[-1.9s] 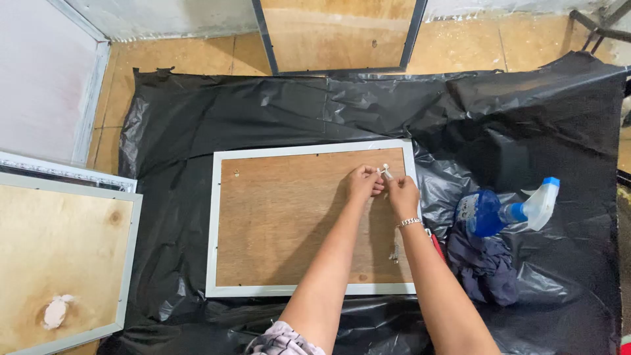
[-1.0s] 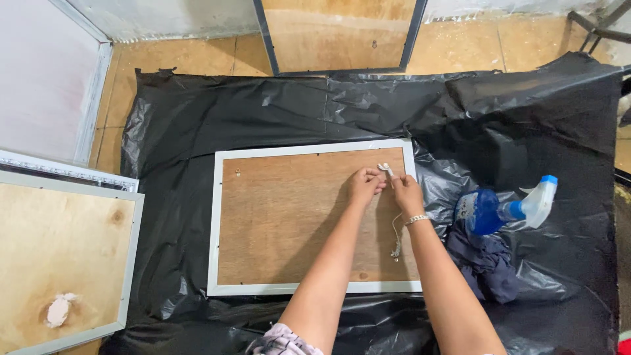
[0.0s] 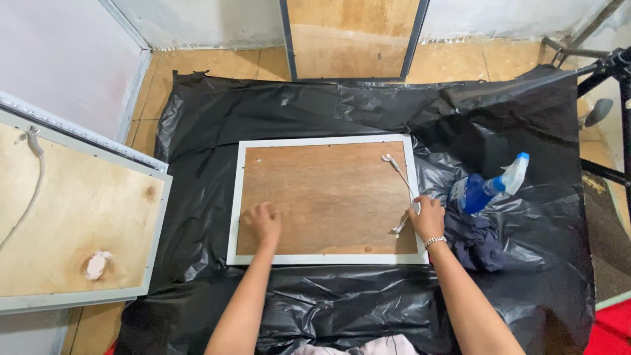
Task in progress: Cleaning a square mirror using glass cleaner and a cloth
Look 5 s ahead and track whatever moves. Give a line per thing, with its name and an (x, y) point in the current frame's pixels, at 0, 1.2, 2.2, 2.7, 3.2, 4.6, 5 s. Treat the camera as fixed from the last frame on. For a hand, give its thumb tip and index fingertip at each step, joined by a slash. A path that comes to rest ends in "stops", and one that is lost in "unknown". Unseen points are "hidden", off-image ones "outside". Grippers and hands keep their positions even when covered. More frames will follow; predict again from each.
dark navy cloth: (475, 240) (480, 236) (468, 218) (371, 246) (375, 251) (274, 249) (309, 250)
left hand: (278, 211)/(270, 204) (246, 250)/(224, 249) (247, 239)/(224, 240) (249, 242)/(225, 243) (248, 241)/(227, 243) (245, 233)/(233, 242) (240, 232)/(240, 243)
right hand: (409, 211)/(417, 202) (434, 232)/(437, 226) (464, 214)/(482, 208) (367, 248)/(359, 243) (377, 262)/(366, 251) (272, 260)/(268, 258) (309, 260)/(304, 256)

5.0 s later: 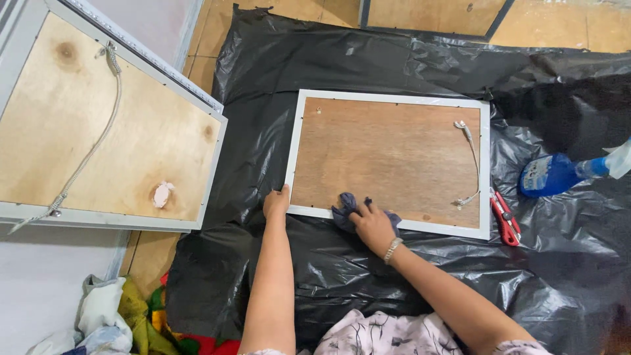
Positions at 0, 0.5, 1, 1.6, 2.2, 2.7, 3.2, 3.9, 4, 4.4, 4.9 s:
dark navy cloth: (359, 213) (321, 186) (459, 177) (281, 171) (278, 163) (304, 111) (418, 109) (467, 111) (460, 113) (473, 131) (482, 155)
left hand: (287, 186)/(283, 197) (286, 185)/(278, 196) (291, 184)/(277, 186) (271, 176)/(277, 185) (282, 175)/(276, 177) (289, 178)/(278, 173) (289, 180)/(278, 173) stops
right hand: (358, 222)/(353, 218) (329, 203)/(317, 193) (457, 185)/(463, 170) (297, 187)/(289, 184) (294, 172)/(283, 169) (311, 130)/(299, 122) (439, 116)/(432, 108) (497, 102)/(500, 99) (481, 106)/(488, 112) (486, 134)/(495, 134) (474, 166)/(474, 153)

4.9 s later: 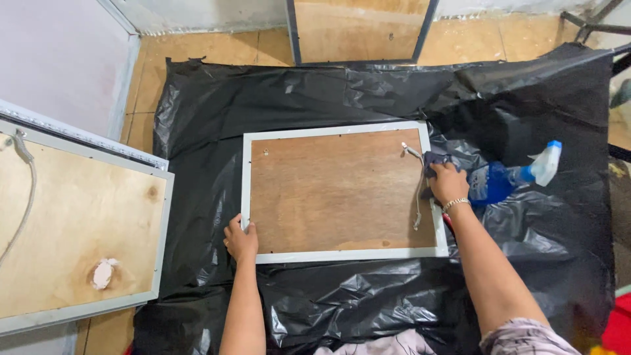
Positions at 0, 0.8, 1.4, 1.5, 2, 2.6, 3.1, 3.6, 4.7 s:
dark navy cloth: (438, 168) (436, 196) (427, 146) (426, 145) (453, 217) (435, 221) (304, 265) (455, 205) (472, 227)
left hand: (252, 224)/(241, 216) (253, 226)/(242, 218) (252, 227)/(241, 219) (252, 226)/(241, 219) (253, 227)/(242, 218) (248, 228)/(234, 221) (244, 224)/(235, 221) (253, 250)/(245, 237) (252, 242)/(242, 241)
right hand: (433, 180)/(430, 166) (430, 202)/(432, 191) (428, 137)/(427, 127) (426, 143)/(423, 134) (450, 201)/(449, 196) (448, 204)/(448, 192) (291, 266)/(277, 265) (447, 204)/(452, 182) (440, 230)/(451, 236)

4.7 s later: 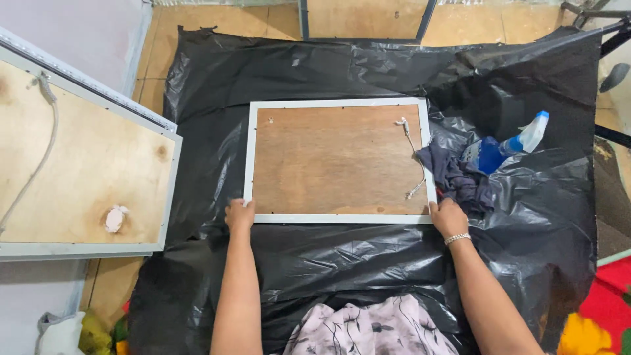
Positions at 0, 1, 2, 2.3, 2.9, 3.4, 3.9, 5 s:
silver-framed mirror with wooden back: (339, 160) (345, 151) (352, 129) (355, 133) (356, 107) (343, 146) (339, 159) (336, 159)
dark navy cloth: (458, 179) (458, 179) (458, 179) (458, 179) (458, 179) (458, 179) (458, 179) (471, 186)
left hand: (253, 201)/(243, 201) (230, 175)/(219, 184) (210, 132)/(203, 124) (213, 133)/(206, 125) (239, 131)/(230, 120) (237, 148)/(239, 151) (250, 153)/(249, 157) (310, 173)/(303, 156)
right hand: (431, 201)/(442, 209) (457, 179)/(464, 167) (487, 134)/(520, 107) (458, 141)/(456, 128) (473, 111)/(467, 114) (447, 135)/(441, 145) (415, 155)/(423, 151) (439, 188)/(438, 166)

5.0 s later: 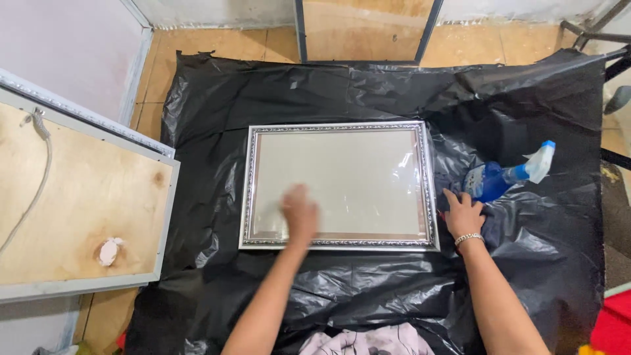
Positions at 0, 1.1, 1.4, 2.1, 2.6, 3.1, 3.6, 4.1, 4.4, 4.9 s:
dark navy cloth: (481, 219) (514, 242) (514, 242) (505, 229) (460, 240) stops
blue glass cleaner spray bottle: (501, 178) (501, 178) (501, 178) (501, 178) (501, 178) (490, 183) (401, 235) (375, 233) (388, 235) (372, 235)
left hand: (313, 204)/(305, 187) (379, 341)/(377, 307) (331, 222)/(328, 207) (251, 223)/(241, 213) stops
right hand: (446, 215)/(445, 192) (442, 218)/(443, 214) (424, 230)/(432, 223) (507, 227)/(511, 214) (471, 206)/(482, 211) (507, 170)/(531, 158) (380, 204)/(391, 211) (353, 204)/(361, 204) (367, 203)/(375, 204) (349, 208)/(355, 202)

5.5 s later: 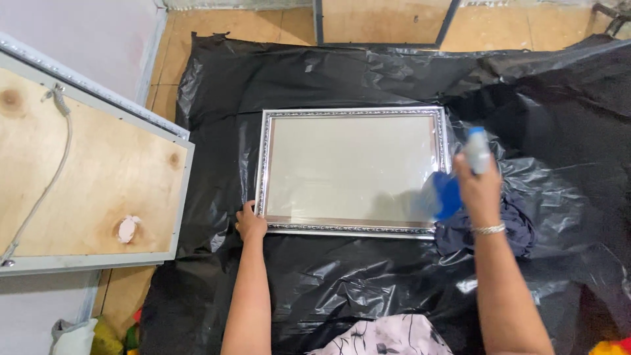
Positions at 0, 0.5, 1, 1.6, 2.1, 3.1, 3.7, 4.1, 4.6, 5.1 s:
dark navy cloth: (493, 229) (493, 229) (477, 238) (368, 179) (366, 171) (298, 203) (419, 202) (313, 209) (307, 210) (426, 201)
blue glass cleaner spray bottle: (456, 185) (519, 163) stops
left hand: (260, 215)/(255, 203) (257, 216)/(252, 202) (258, 214)/(252, 203) (259, 215)/(255, 204) (260, 217)/(255, 205) (258, 218)/(252, 206) (260, 214)/(257, 204) (256, 200)/(258, 205) (250, 197)/(252, 205) (258, 200)/(255, 205)
right hand: (458, 156)/(466, 153) (530, 148)/(549, 142) (459, 228)/(473, 219) (354, 176)/(348, 160) (339, 178)/(330, 168) (288, 215)/(279, 204) (412, 210)/(415, 196) (300, 227)/(294, 214) (306, 236)/(295, 220) (428, 217)/(428, 197)

